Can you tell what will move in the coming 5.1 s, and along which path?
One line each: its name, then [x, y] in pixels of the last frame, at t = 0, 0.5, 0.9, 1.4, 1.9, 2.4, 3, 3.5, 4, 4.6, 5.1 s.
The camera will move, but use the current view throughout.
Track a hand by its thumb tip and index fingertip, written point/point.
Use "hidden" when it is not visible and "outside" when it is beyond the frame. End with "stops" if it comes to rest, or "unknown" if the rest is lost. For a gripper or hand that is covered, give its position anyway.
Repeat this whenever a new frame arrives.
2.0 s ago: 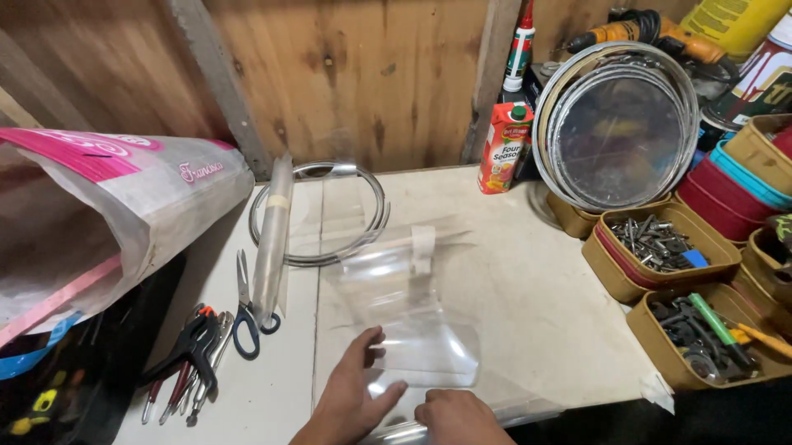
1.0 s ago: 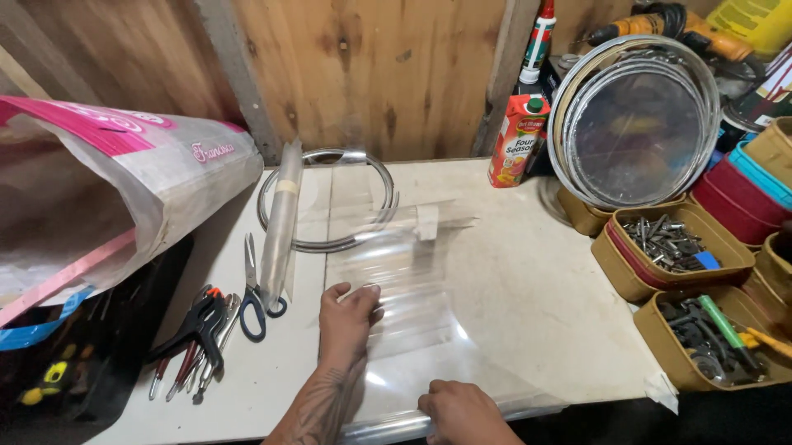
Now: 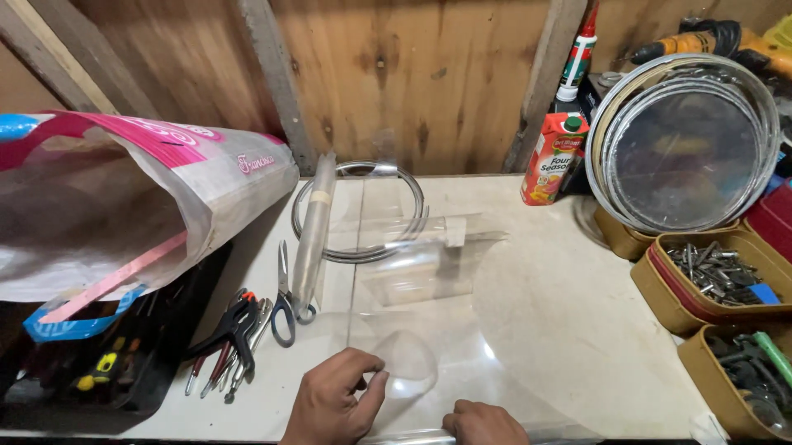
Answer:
large clear plastic sheet roll with masking tape: [445, 396] [444, 397] [444, 399] [434, 399] [425, 396] [418, 398] [420, 405] [438, 405] [457, 411] [473, 416] [458, 427]
small clear plastic offcut: [396, 346] [355, 322] [313, 287] [251, 273] [251, 273] [251, 273] [251, 273] [251, 273] [244, 256] [396, 292] [416, 335]
left hand: [383, 374]/[383, 372] [356, 366]/[357, 377] [326, 343]/[327, 347] [417, 442]/[415, 423] [399, 431]/[395, 411] [384, 415]/[383, 404] [403, 441]/[385, 426] [318, 349]/[312, 363] [246, 259]/[248, 270] [385, 352]/[394, 343] [414, 433]/[415, 414]
right hand: [460, 442]/[461, 442] [456, 442]/outside [461, 441]/[461, 444] [466, 432]/[467, 435] [451, 426]/[452, 411] [444, 428]/[448, 411] [443, 427]/[441, 410] outside/[450, 425] outside/[457, 437] outside/[457, 440] outside/[451, 433]

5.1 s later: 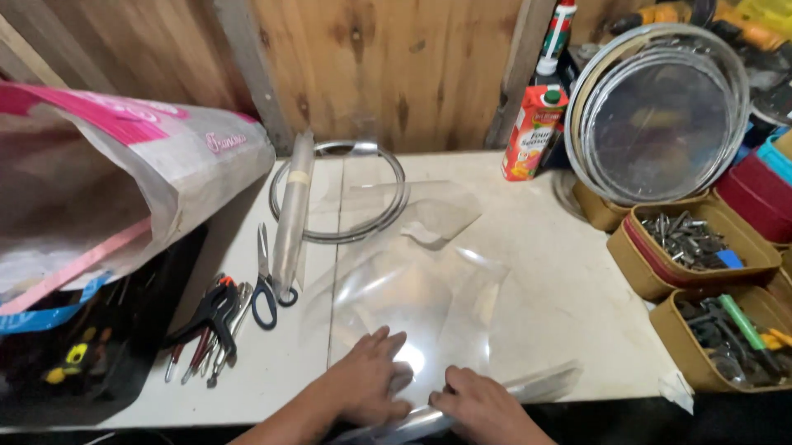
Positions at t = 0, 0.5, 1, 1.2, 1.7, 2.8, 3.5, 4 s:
large clear plastic sheet roll with masking tape: [445, 396] [447, 403] [438, 397] [438, 391] [430, 370] [435, 342] [424, 356] [430, 348]
small clear plastic offcut: [402, 309] [423, 321] [418, 334] [415, 329] [416, 334] hidden hidden hidden
left hand: [402, 404]/[403, 385] [416, 390]/[418, 396] [427, 437]/[424, 404] [420, 411]/[422, 398] [425, 396]/[412, 382] [421, 324]/[418, 310] [398, 325]/[396, 314] [353, 253]/[309, 241]
right hand: [460, 420]/[439, 401] [455, 406]/[437, 397] [448, 431]/[447, 400] [445, 434]/[447, 397] [433, 409]/[444, 376] [426, 375]/[437, 346] [433, 372]/[437, 362] [423, 388]/[430, 362]

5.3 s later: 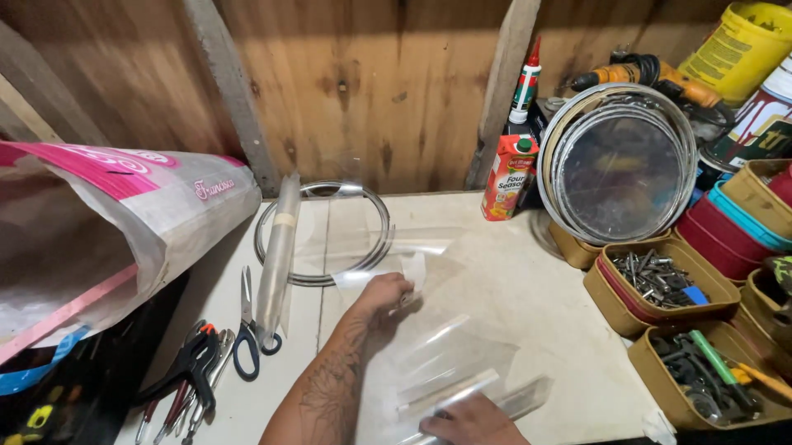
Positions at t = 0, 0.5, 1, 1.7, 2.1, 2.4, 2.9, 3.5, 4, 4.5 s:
large clear plastic sheet roll with masking tape: [439, 377] [421, 382] [408, 386] [411, 388] [412, 386] [450, 384] [452, 387] [442, 388] [462, 379] [456, 373]
left hand: [412, 285]/[411, 290] [404, 215]/[390, 215] [373, 213]/[366, 212] [392, 317]/[392, 317] [399, 431]/[401, 398] [472, 430]/[453, 417] [315, 343]/[334, 296] [236, 356]/[243, 355] [274, 363]/[280, 360] [321, 395]/[301, 369]
right hand: outside/[425, 424] [428, 430]/[430, 407] [410, 406]/[419, 400] [401, 390]/[411, 386] [411, 380]/[423, 384] [457, 373]/[463, 352] [452, 369]/[455, 342] [447, 363]/[453, 333] [466, 350]/[468, 328] [439, 362]/[430, 330]

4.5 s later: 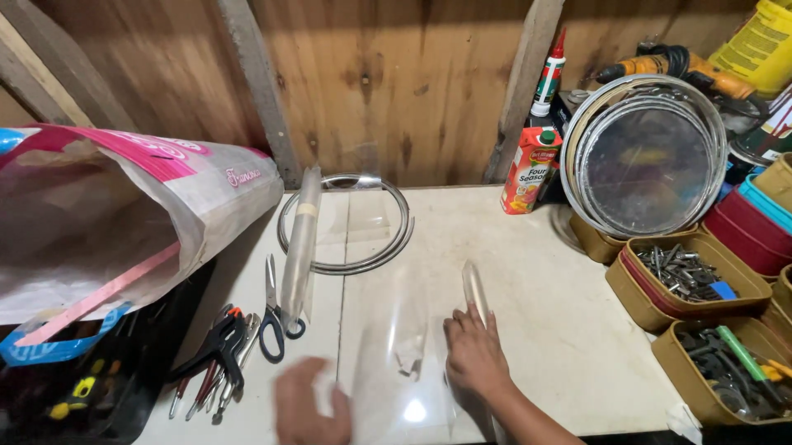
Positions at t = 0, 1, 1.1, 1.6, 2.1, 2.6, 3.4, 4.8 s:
large clear plastic sheet roll with masking tape: [476, 361] [467, 361] [461, 362] [462, 360] [429, 363] [403, 366] [419, 387] [449, 386]
left hand: [346, 375]/[327, 350] [364, 381]/[354, 353] [365, 381]/[355, 356] [368, 381]/[357, 360] [363, 385]/[355, 365] [359, 383]/[352, 363] [413, 410]/[400, 383] [403, 420]/[407, 400]
right hand: [459, 350]/[450, 319] [438, 343]/[437, 318] [426, 341]/[424, 321] [469, 340]/[465, 316] [421, 351]/[417, 336] [381, 354]/[372, 346] [431, 402]/[403, 381] [473, 377]/[467, 372]

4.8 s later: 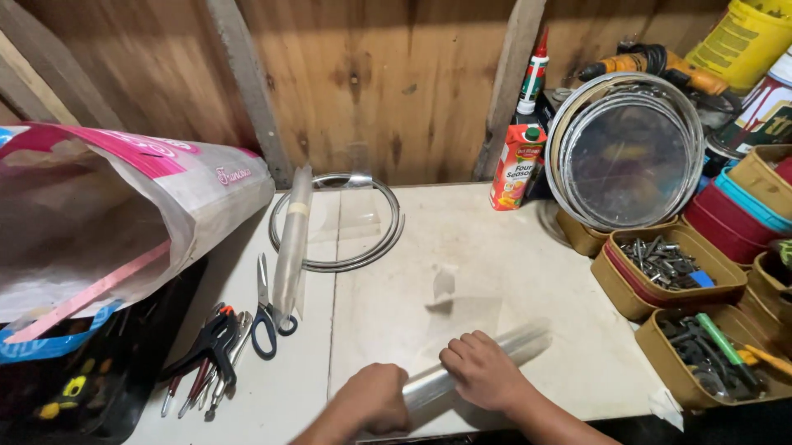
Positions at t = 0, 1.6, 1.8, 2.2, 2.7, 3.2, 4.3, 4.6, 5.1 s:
large clear plastic sheet roll with masking tape: [439, 379] [454, 371] [459, 362] [450, 355] [441, 336] [461, 349] [490, 340] [489, 337] [498, 334]
right hand: [463, 371]/[456, 365] [460, 336]/[453, 338] [458, 331]/[456, 328] [443, 344]/[440, 337] [457, 346]/[461, 323] [443, 326]/[441, 331] [461, 365]/[465, 358] [462, 369]/[464, 360] [468, 353]/[472, 346]

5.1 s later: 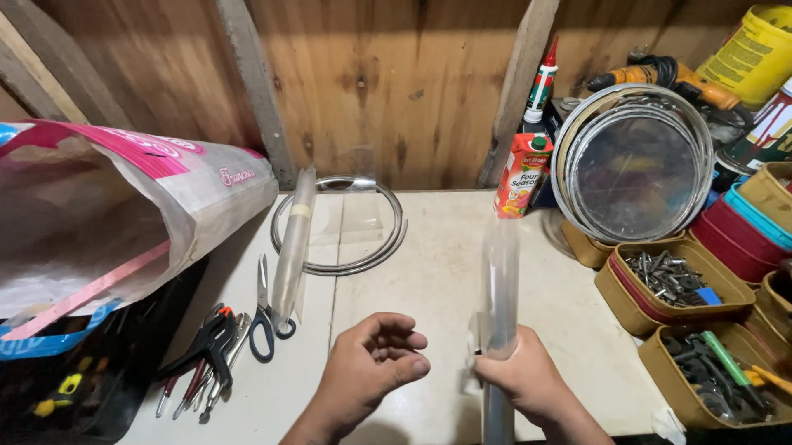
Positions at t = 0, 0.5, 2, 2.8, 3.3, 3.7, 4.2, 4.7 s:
large clear plastic sheet roll with masking tape: [499, 346] [493, 349] [422, 362] [429, 352] [415, 361] [406, 363] [395, 373] [386, 377]
left hand: [425, 366]/[412, 330] [431, 361]/[425, 376] [418, 350]/[411, 364] [392, 349]/[400, 334] [411, 357]/[402, 338] [424, 360]/[400, 344] [406, 329]/[383, 353] [336, 311]/[382, 343]
right hand: [468, 364]/[473, 357] [473, 361]/[469, 352] [412, 390]/[429, 327] [411, 379]/[425, 320] [400, 390]/[406, 326] [402, 398]/[396, 350] [386, 399]/[395, 374] [407, 375]/[383, 390]

